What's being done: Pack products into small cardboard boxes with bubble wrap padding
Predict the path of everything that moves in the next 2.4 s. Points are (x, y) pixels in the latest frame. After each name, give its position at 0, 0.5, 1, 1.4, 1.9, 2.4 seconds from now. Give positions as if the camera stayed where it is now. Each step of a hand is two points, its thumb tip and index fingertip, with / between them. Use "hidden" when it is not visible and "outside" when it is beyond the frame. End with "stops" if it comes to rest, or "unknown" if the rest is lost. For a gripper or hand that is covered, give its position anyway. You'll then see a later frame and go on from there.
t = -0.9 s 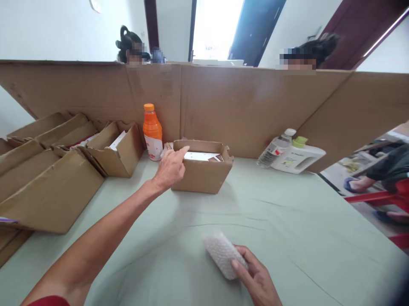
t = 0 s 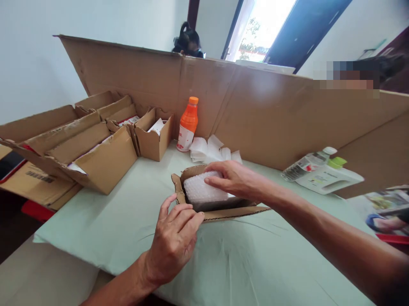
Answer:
small cardboard box with white product carton: (214, 196) (206, 192) (213, 194) (209, 196) (225, 195) (241, 209)
bubble wrap piece: (204, 188) (188, 179) (187, 189) (182, 191) (216, 215) (252, 234)
left hand: (189, 223)/(204, 215) (178, 225)/(181, 205) (185, 221)/(179, 195) (185, 228)/(178, 205) (191, 236)/(196, 223) (233, 293)/(230, 246)
right hand: (208, 176)/(205, 178) (186, 180)/(185, 179) (241, 176)/(235, 172) (235, 212)/(236, 200) (256, 222)/(254, 209) (254, 236)/(249, 229)

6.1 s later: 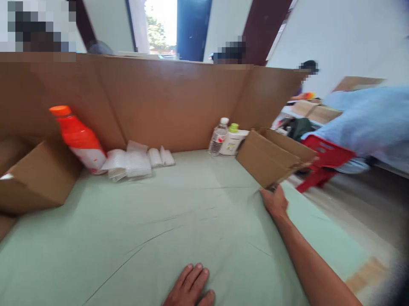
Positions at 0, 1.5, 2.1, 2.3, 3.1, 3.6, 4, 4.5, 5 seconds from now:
small cardboard box with white product carton: (273, 157) hidden (263, 157) stops
small cardboard box with white product carton: (37, 176) (37, 176) (88, 234) (145, 208) (153, 213) (146, 210) (138, 210) (124, 196) (117, 194)
bubble wrap piece: hidden hidden hidden hidden (123, 163) (158, 178) (151, 225) stops

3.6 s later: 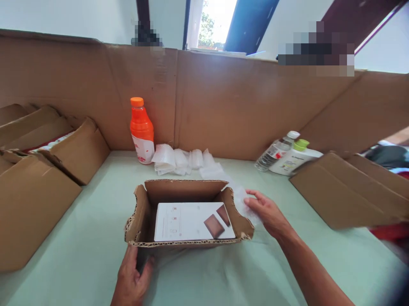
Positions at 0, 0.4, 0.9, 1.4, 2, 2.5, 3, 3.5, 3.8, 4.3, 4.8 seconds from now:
small cardboard box with white product carton: (189, 217) (186, 217) (178, 200) stops
bubble wrap piece: (242, 201) (250, 266) (250, 266) (250, 266) outside outside outside outside outside outside outside
left hand: (150, 254)/(146, 239) (147, 254)/(142, 239) (147, 230)/(143, 223) (135, 260)/(130, 235) outside outside/(197, 305) outside outside/(205, 295) outside outside/(188, 290) outside/(163, 282)
right hand: (241, 198)/(239, 194) (251, 239)/(246, 224) (212, 229)/(211, 223) (262, 255)/(249, 243) outside outside outside outside outside outside outside

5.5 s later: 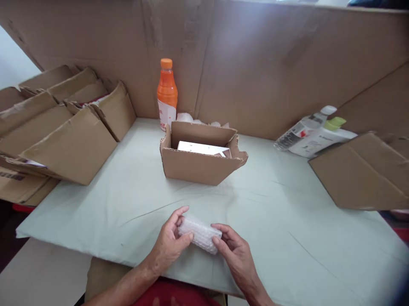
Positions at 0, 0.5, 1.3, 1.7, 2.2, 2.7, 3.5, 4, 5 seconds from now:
small cardboard box with white product carton: (201, 154) (201, 154) (199, 154) (197, 153) (204, 153) (234, 166) (198, 194) outside (379, 224)
bubble wrap piece: (200, 235) (236, 146) (175, 144) hidden hidden hidden (177, 194) hidden hidden
left hand: (195, 233)/(189, 208) (169, 158)/(160, 134) (171, 173)/(165, 154) (170, 174)/(164, 154) (168, 170)/(164, 152) (192, 187)/(188, 165) (175, 213)/(170, 201) (312, 248)/(311, 214) (229, 265)/(242, 247)
right hand: (213, 235)/(209, 229) (253, 144)/(254, 137) (174, 135)/(175, 141) (176, 144)/(176, 149) (242, 160)/(243, 156) (240, 190)/(245, 183) (241, 237)/(252, 183) outside (295, 252)/(293, 240)

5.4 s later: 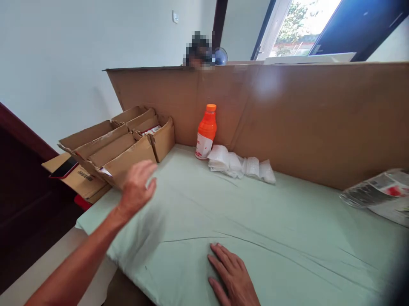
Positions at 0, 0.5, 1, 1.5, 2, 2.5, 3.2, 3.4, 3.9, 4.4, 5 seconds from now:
small cardboard box with purple and white packs: (125, 157) (138, 170) (193, 212) (190, 208) (212, 181) (205, 181) (208, 181) (214, 181) (222, 181) (224, 193) (224, 193)
bubble wrap sheet: hidden hidden hidden hidden hidden (269, 173) (284, 189) (296, 251) (296, 251) (282, 246) (210, 260)
left hand: (155, 179)/(158, 167) (135, 175)/(143, 164) (143, 218)/(139, 194) (169, 224)/(163, 210) (197, 196)/(190, 188) (194, 199)/(186, 192) (194, 199)/(187, 191) (196, 198)/(190, 190) (196, 197)/(191, 189) (177, 219)/(172, 204) (176, 243)/(176, 226)
right hand: (212, 277)/(205, 257) (216, 276)/(208, 259) (229, 265)/(225, 257) (226, 266)/(228, 239) (260, 220)/(251, 207) (272, 175)/(275, 172) (305, 185)/(291, 186) (314, 224)/(313, 225) (245, 214)/(247, 197) (294, 285)/(277, 254) (195, 279)/(188, 265)

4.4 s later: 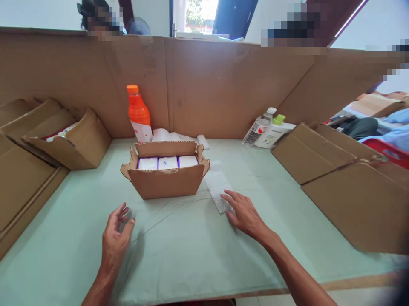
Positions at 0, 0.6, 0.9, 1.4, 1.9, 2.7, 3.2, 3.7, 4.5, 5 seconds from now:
small cardboard box with purple and white packs: (166, 171) (166, 171) (166, 171) (166, 171) (166, 171) (166, 171) (166, 171) (166, 171) (197, 178) (217, 195)
bubble wrap sheet: (219, 189) (172, 231) (172, 230) (172, 231) (174, 230) (167, 155) (170, 163) (169, 161) (194, 168) (220, 189)
left hand: (134, 216)/(126, 204) (138, 238)/(136, 222) (144, 244)/(151, 229) (143, 244)/(148, 232) (143, 241)/(144, 232) (135, 155)/(137, 164) unknown
right hand: (229, 209)/(218, 196) (162, 255)/(154, 248) (171, 241)/(160, 236) (215, 222)/(213, 214) (201, 222)/(199, 212) (195, 152)/(198, 160) (196, 161)/(199, 163) unknown

